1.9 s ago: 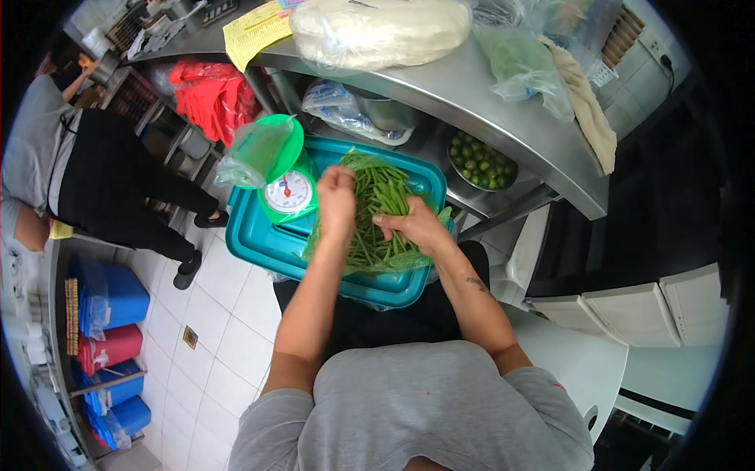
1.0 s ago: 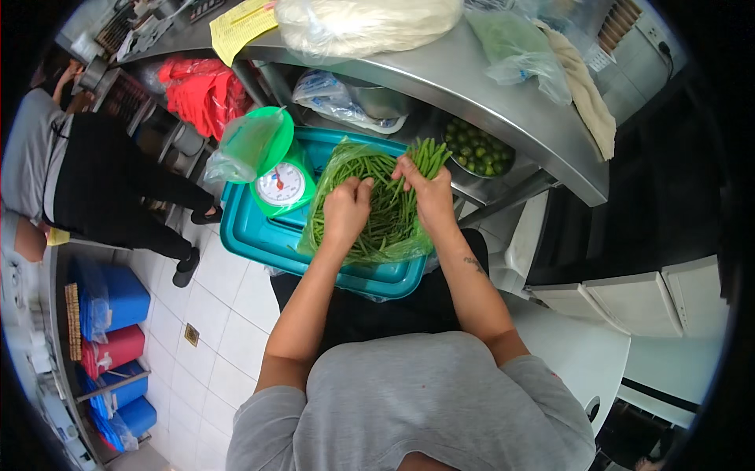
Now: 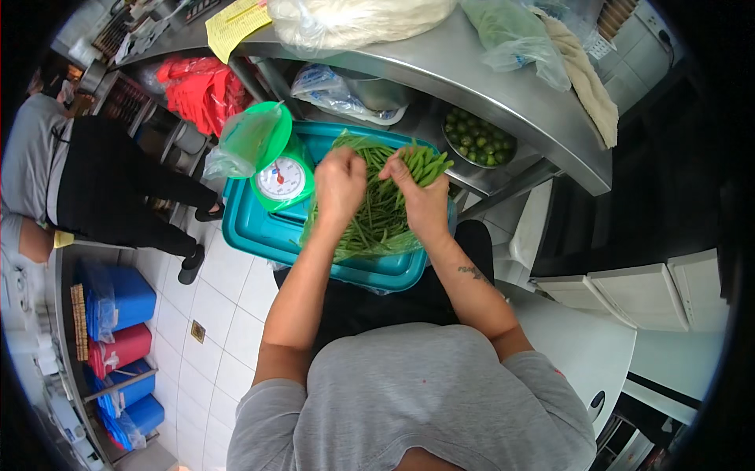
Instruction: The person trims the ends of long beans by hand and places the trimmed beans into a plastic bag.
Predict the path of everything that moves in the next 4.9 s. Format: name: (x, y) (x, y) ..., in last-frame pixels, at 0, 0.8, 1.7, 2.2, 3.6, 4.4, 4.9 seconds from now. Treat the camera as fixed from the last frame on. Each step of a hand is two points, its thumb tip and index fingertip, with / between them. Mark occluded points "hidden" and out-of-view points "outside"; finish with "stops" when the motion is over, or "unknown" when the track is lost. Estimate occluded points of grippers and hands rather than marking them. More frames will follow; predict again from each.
bunch of green beans: (419, 173) (418, 189) (418, 158) (391, 190) (385, 193) (392, 196) (391, 199)
left hand: (359, 154)/(355, 162) (340, 211)/(344, 197) (369, 185)/(367, 178) (364, 178)/(353, 159) (350, 179)/(348, 182) (341, 178)/(338, 176) (363, 183)/(358, 188)
right hand: (395, 156)/(393, 155) (397, 185)/(399, 188) (395, 144)/(387, 142) (373, 172)/(370, 167) (367, 202)/(369, 201) (374, 201)/(369, 196) (375, 209)/(375, 203)

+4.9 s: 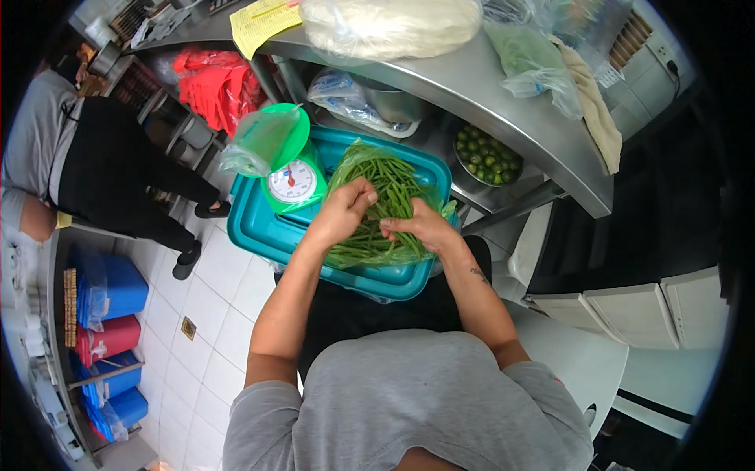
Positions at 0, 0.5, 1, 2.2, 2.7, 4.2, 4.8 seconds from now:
bunch of green beans: (399, 210) (404, 214) (401, 216) (413, 203) (411, 204) (405, 204) (402, 206)
left hand: (373, 192)/(368, 197) (382, 204)/(378, 208) (374, 214)/(373, 210) (389, 226)/(382, 223) (374, 208)/(372, 209) (366, 203)/(365, 211) (357, 206)/(355, 214)
right hand: (383, 219)/(383, 213) (396, 204)/(382, 196) (384, 219)/(377, 206) (414, 181)/(405, 174) (398, 193)/(397, 182) (400, 189)/(399, 180) (404, 190)/(400, 180)

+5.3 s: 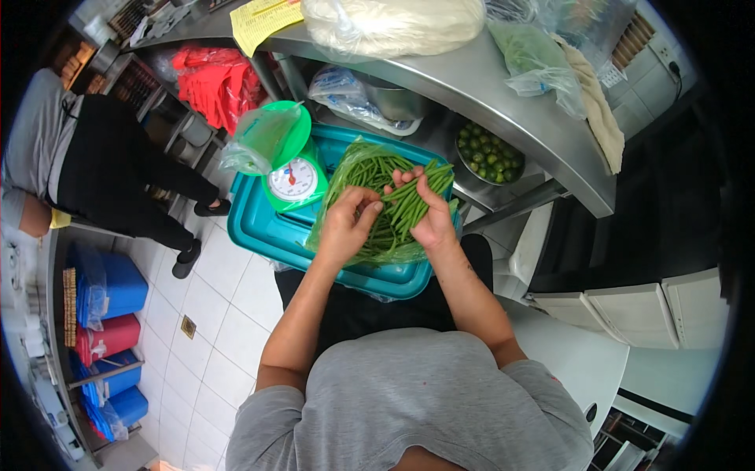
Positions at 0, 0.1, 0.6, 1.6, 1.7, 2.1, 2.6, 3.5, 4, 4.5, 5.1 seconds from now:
bunch of green beans: (415, 198) (415, 197) (410, 204) (421, 213) (410, 214) (404, 209) (414, 207) (413, 202) (433, 204) (432, 213) (426, 199)
left hand: (375, 202)/(374, 198) (381, 203)/(378, 200) (379, 211)/(374, 212) (347, 201)/(343, 200) (352, 204)/(348, 204) (379, 226)/(374, 222) (386, 203)/(387, 206) (364, 175)/(365, 175) (398, 216)/(393, 216) (390, 225)/(380, 225) (374, 210)/(368, 209)
right hand: (425, 175)/(418, 170) (423, 176)/(416, 172) (409, 186)/(403, 182) (403, 204)/(400, 201) (391, 203)/(388, 200) (381, 205)/(386, 195) (398, 211)/(403, 201) (397, 202)/(398, 196) (421, 189)/(417, 188) (417, 195)/(417, 196) (408, 182)/(407, 181)

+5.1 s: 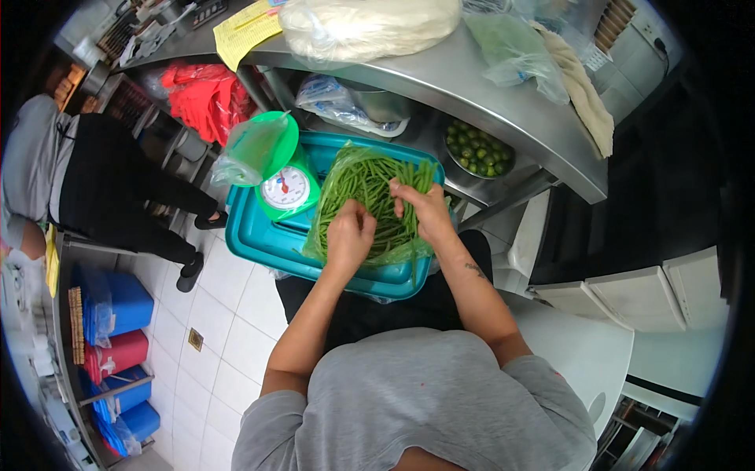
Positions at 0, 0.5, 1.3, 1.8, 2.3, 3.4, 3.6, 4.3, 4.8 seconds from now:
bunch of green beans: (415, 198) (409, 200) (406, 209) (422, 238) (412, 221) (405, 216) (404, 217) (403, 206) (409, 210)
left hand: (366, 213)/(360, 212) (383, 214)/(381, 219) (356, 183)/(363, 189) (366, 240)/(358, 238) (372, 238)/(367, 242) (391, 245)/(391, 244) (395, 247)/(395, 243) (362, 201)/(366, 197) (317, 191)/(315, 194)
right hand: (396, 183)/(395, 182) (392, 180)/(389, 183) (388, 217)/(392, 214) (409, 251)/(418, 236) (394, 211)/(392, 205) (388, 209)/(384, 208) (387, 214)/(387, 209) stops

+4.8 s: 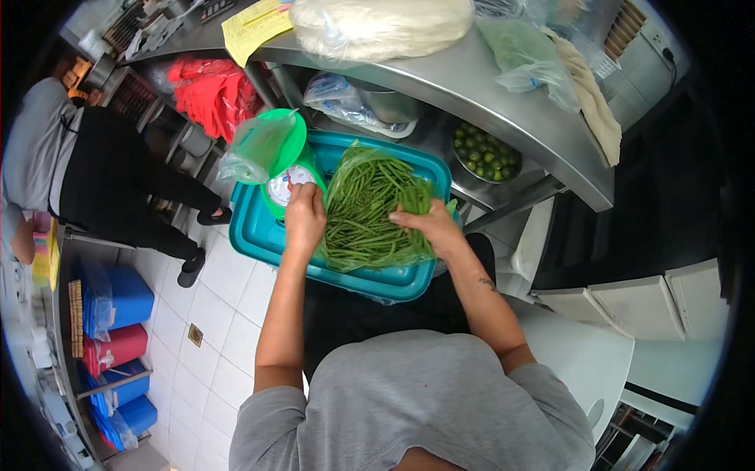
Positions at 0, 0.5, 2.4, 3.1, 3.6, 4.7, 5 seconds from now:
bunch of green beans: (415, 212) (395, 210) (405, 192) (414, 206) (403, 210) (429, 210) (418, 210)
left hand: (323, 191)/(321, 193) (338, 218)/(339, 213) (355, 196)/(358, 197) (362, 194)/(364, 185) (366, 210)/(370, 206) (383, 214)/(383, 214) (379, 207)/(382, 215)
right hand: (393, 216)/(397, 209) (376, 218)/(379, 204) (388, 183)/(387, 174) (395, 200)/(395, 193) (390, 214)/(393, 202) (417, 193)/(409, 189) (405, 207)/(399, 196)

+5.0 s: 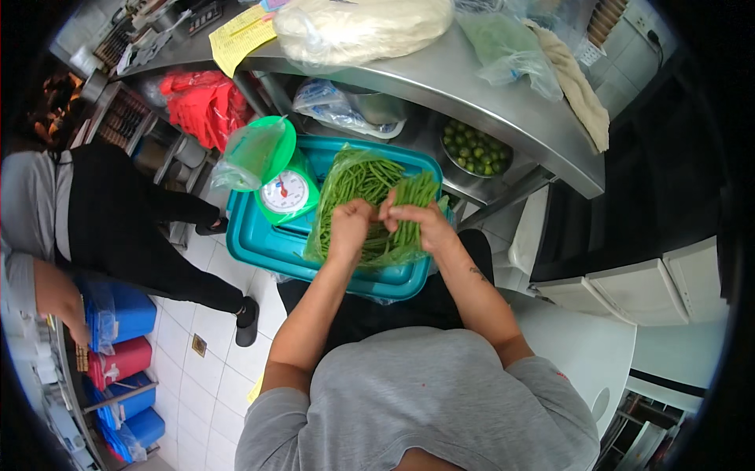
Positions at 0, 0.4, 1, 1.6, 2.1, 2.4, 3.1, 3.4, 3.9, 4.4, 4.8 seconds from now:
bunch of green beans: (412, 208) (434, 200) (390, 217) (395, 206) (413, 215) (402, 213) (420, 194) (407, 200) (418, 186) (406, 181) (437, 190)
left hand: (374, 208)/(377, 215) (377, 244)/(375, 235) (369, 210)/(366, 207) (362, 192)/(355, 195) (349, 205)/(344, 201) (364, 199)/(361, 196) (384, 219)/(386, 224) (365, 199)/(374, 206) (373, 215)/(376, 207) (402, 226)/(400, 224) (377, 247)/(381, 239)
right hand: (399, 206)/(392, 195) (427, 183)/(422, 180) (376, 205)/(376, 196) (380, 212)/(381, 200) (396, 220)/(392, 210) (388, 224)/(383, 210) (409, 186)/(398, 178) (393, 195)/(387, 184) (413, 170)/(407, 161) (398, 166)/(392, 163) (428, 175)/(428, 166)

